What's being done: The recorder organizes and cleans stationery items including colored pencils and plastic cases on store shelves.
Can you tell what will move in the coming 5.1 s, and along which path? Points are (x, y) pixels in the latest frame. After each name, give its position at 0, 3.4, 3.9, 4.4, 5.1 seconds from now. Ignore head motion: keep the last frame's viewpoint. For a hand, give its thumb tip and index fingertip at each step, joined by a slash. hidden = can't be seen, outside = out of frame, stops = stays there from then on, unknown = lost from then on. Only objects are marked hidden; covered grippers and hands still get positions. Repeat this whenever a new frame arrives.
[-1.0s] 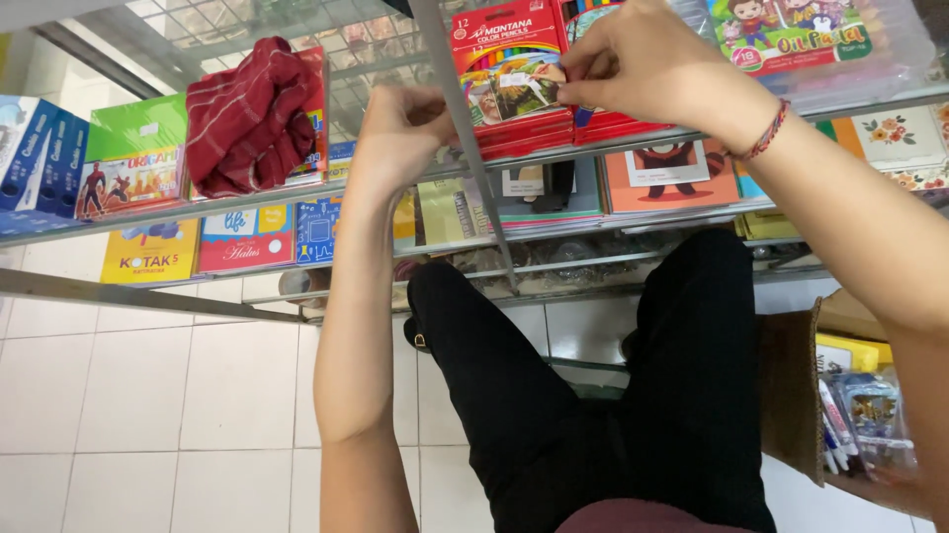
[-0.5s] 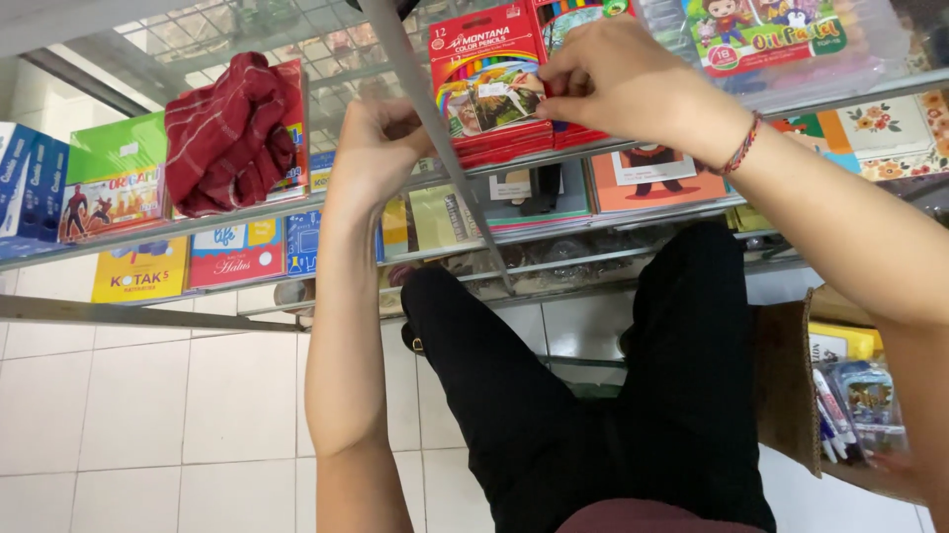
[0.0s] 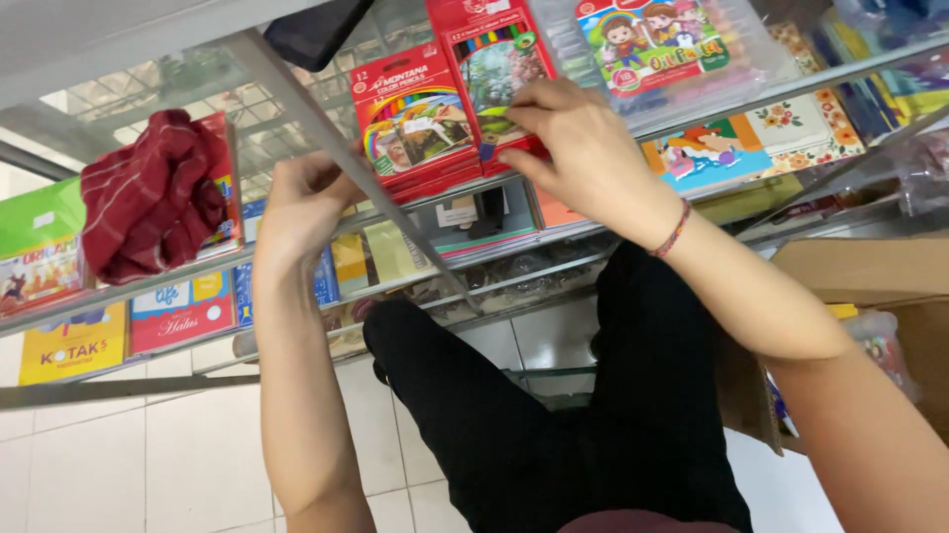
black barcode scanner: (491, 210) (552, 161) (715, 177) (808, 136) (749, 156)
left hand: (363, 168)/(372, 159) (571, 205)/(554, 150) (719, 253)/(703, 212) (690, 305)/(709, 270) (693, 329)/(709, 302)

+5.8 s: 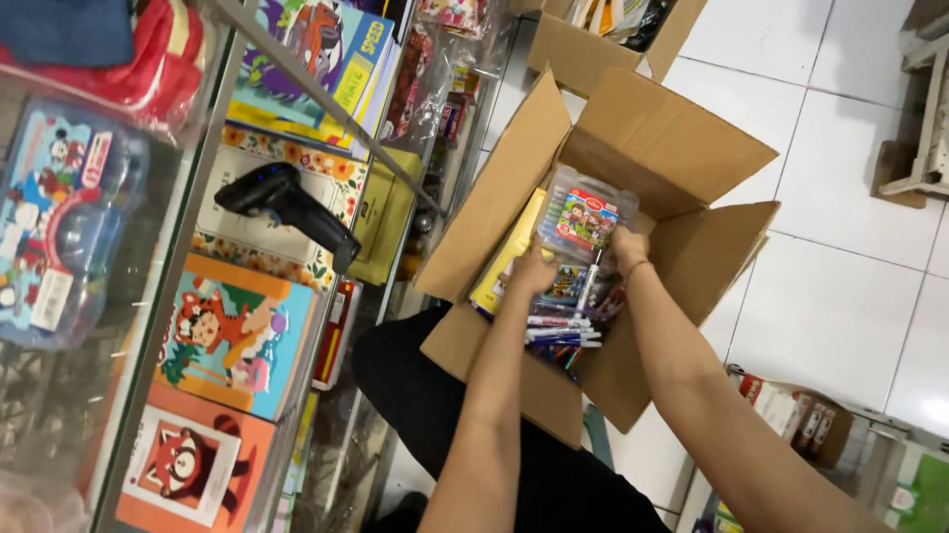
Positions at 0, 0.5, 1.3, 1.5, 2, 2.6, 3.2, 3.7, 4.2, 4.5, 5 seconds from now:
clear plastic oil pastel case: (586, 218) (609, 222) (443, 417) (416, 468) (420, 463) (413, 462) outside outside outside outside outside
blue cloth: (62, 27) (62, 27) (62, 27) (62, 27) outside (47, 449) outside outside outside outside outside
left hand: (561, 261)/(532, 229) (565, 228)/(546, 217) (432, 492)/(409, 461) outside/(351, 504) (113, 34)/outside (111, 456)/outside outside outside outside outside outside
right hand: (617, 225)/(619, 238) (639, 233)/(636, 234) (515, 347)/(496, 323) (489, 375)/(464, 346) (475, 420)/(455, 390) (479, 407)/(466, 390) (418, 528)/(394, 457) outside/(357, 510) outside outside outside

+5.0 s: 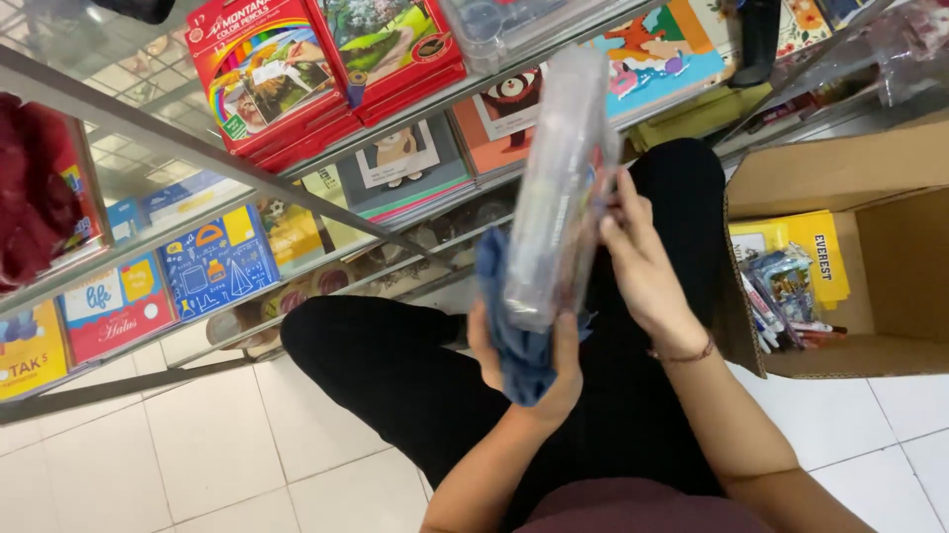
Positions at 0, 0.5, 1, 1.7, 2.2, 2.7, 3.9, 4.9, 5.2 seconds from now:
clear plastic oil pastel case: (564, 190) (544, 246) (562, 239) (644, 204) (639, 230) (634, 287) (628, 315) (571, 333) (523, 282)
blue cloth: (513, 329) (607, 324) (593, 239) (645, 324) (637, 380) (499, 320) (415, 175) stops
red checked cloth: (30, 190) (30, 190) (30, 190) (30, 190) (30, 190) (30, 190) (30, 190) (489, 330) (564, 332)
left hand: (554, 311)/(471, 292) (604, 334)/(608, 280) (619, 290)/(627, 233) (654, 360)/(665, 309) (658, 406)/(668, 397) (529, 332)/(545, 329) (467, 185)/(409, 145) (466, 409)/(389, 328) (553, 351)/(504, 290)
right hand: (615, 216)/(603, 171) (606, 330)/(603, 265) (712, 284)/(638, 233) (809, 256)/(757, 193) (758, 245)/(686, 198) (682, 286)/(640, 266) (681, 286)/(647, 277) (614, 297)/(563, 249) (622, 301)/(576, 248)

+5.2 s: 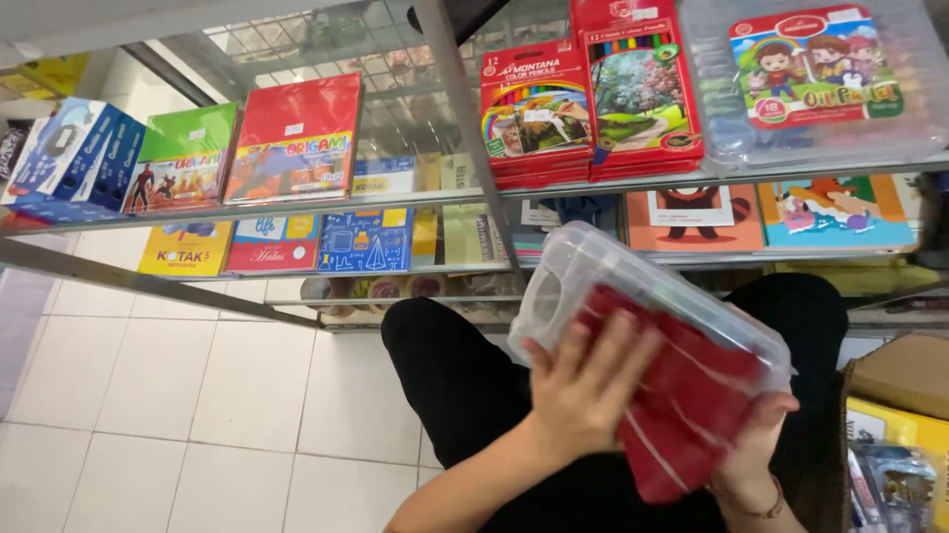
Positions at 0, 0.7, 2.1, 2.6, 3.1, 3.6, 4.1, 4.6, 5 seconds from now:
clear plastic oil pastel case: (652, 333) (671, 378) (702, 407) (737, 345) (737, 289) (776, 382) (816, 379) (793, 364) (775, 452)
red checked cloth: (679, 392) (606, 307) (528, 373) (534, 307) (650, 407) (663, 304) (751, 349) (577, 333) (704, 349)
left hand: (673, 404)/(659, 328) (630, 326)/(606, 257) (560, 357)/(556, 309) (558, 343)/(546, 313) (628, 440)/(612, 397) (700, 368)/(666, 302) (730, 429)/(739, 348) (641, 394)/(625, 367) (717, 414)/(708, 362)
right hand: (759, 384)/(714, 322) (787, 401)/(714, 329) (755, 430)/(791, 368) (826, 350)/(806, 298) (720, 354)/(668, 341) (762, 456)/(729, 375) (862, 457)/(821, 370) (917, 472)/(849, 362) (906, 497)/(884, 413)

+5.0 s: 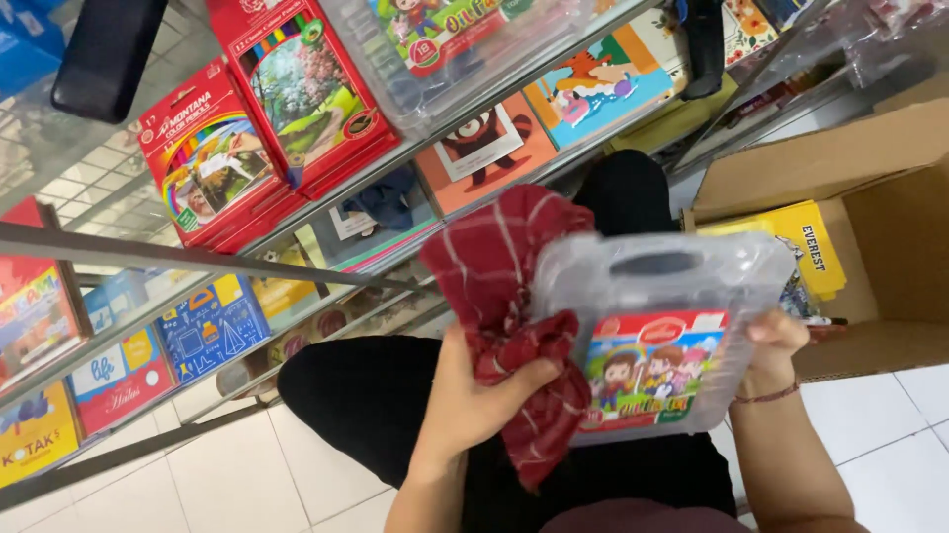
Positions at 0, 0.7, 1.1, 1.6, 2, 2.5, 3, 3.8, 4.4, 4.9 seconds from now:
black barcode scanner: (703, 33) (703, 33) (703, 33) (680, 14) (697, 19) (750, 129) (613, 302) (568, 327) outside outside
clear plastic oil pastel case: (655, 338) (673, 321) (658, 220) (543, 251) (535, 258) (468, 261) (447, 267) (436, 282) (451, 287) (467, 303)
red checked cloth: (512, 303) (492, 160) (468, 140) stops
left hand: (547, 359)/(525, 311) (516, 109)/(489, 87) (677, 346)/(642, 220) (506, 312)/(511, 270) (485, 321)/(500, 283) (437, 340)/(449, 285) (428, 345)/(424, 286) (422, 359)/(419, 302) (432, 353)/(430, 316) (444, 348)/(439, 310)
right hand: (760, 328)/(724, 259) (770, 313)/(726, 252) (720, 314)/(685, 228) (680, 22)/outside (674, 22)/outside (717, 166)/(733, 139) (618, 338)/(616, 301) (594, 361)/(591, 321) (703, 32)/outside (673, 46)/outside

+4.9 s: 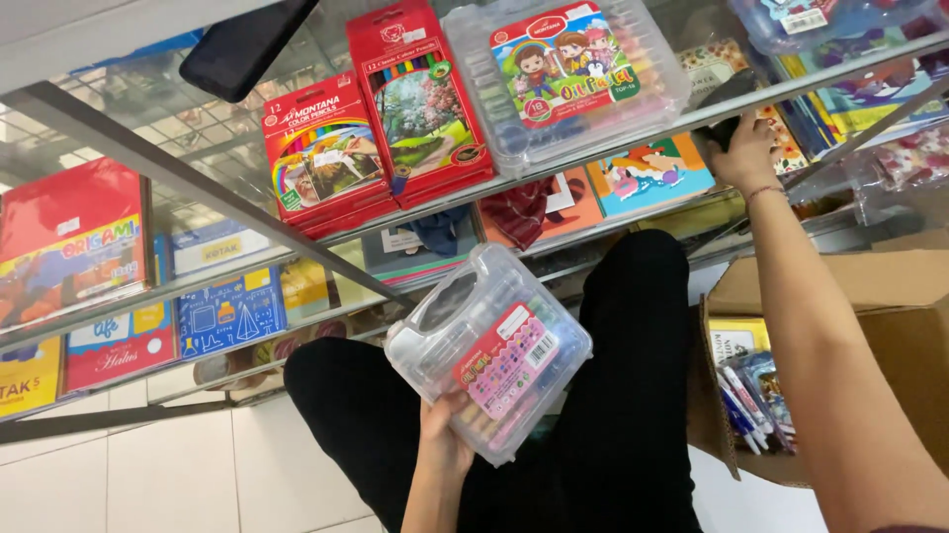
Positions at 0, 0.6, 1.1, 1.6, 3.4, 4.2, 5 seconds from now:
black barcode scanner: (725, 113) (746, 142) (746, 142) (746, 142) hidden hidden hidden
clear plastic oil pastel case: (491, 355) (543, 319) (647, 280) (558, 39) (500, 89) stops
blue cartoon pencil case: (762, 385) (762, 385) (762, 385) (762, 385) (762, 385) (795, 394) (893, 387)
left hand: (462, 397)/(461, 357) (549, 379)/(528, 321) (638, 440)/(569, 344) (567, 133)/(515, 38) (484, 234)/(470, 198) (754, 409)/(781, 398) (789, 385)/(783, 338)
right hand: (713, 152)/(760, 108) (566, 439)/(561, 321) (792, 348)/(750, 266) (673, 37)/(703, 50) unknown

